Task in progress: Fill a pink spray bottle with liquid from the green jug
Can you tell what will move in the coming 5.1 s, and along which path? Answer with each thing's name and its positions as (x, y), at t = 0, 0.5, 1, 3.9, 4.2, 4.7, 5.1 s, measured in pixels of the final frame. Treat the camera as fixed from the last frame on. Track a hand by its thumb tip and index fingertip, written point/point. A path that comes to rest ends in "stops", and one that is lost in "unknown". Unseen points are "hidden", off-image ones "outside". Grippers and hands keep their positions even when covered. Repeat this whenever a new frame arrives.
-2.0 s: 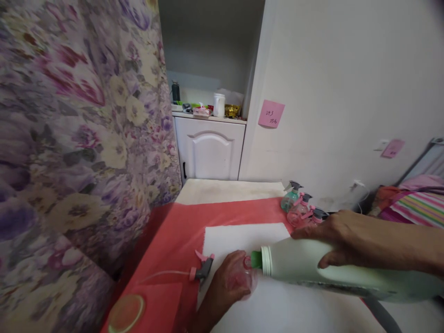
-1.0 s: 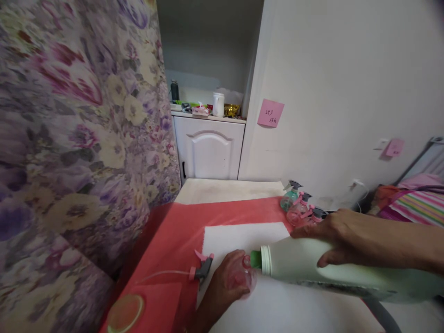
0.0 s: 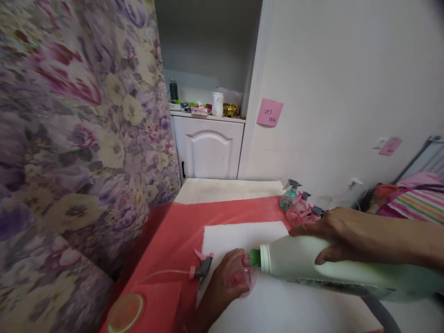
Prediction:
pale green detergent jug: (338, 268) (338, 268) (338, 268) (253, 211) stops
round pink spray bottle: (240, 274) (241, 273) (240, 274) (241, 272) (240, 267) (243, 268) (263, 287)
left hand: (246, 290)/(243, 253) (247, 290)/(244, 253) (247, 290)/(243, 253) (238, 289)/(238, 252) (236, 286)/(235, 250) (246, 285)/(235, 249) (269, 315)/(254, 266)
right hand: (318, 262)/(294, 238) (318, 262)/(295, 239) (318, 261)/(294, 238) (266, 212)/(272, 195) (256, 217)/(265, 200) (266, 276)/(266, 252) (267, 310)/(264, 264)

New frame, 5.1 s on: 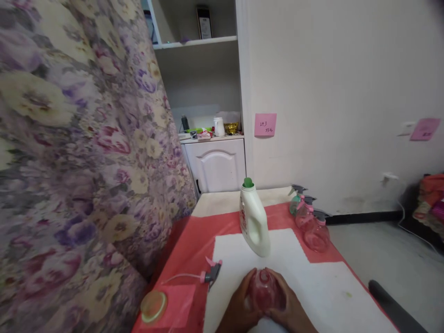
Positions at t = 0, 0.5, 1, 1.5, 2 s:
grey and pink spray head with tube: (212, 273) (213, 274) (215, 242) (236, 247) (256, 256)
left hand: (266, 316)/(256, 272) (208, 280)/(215, 275) (220, 253)/(219, 244) (254, 262)/(249, 251) (268, 269)/(264, 259)

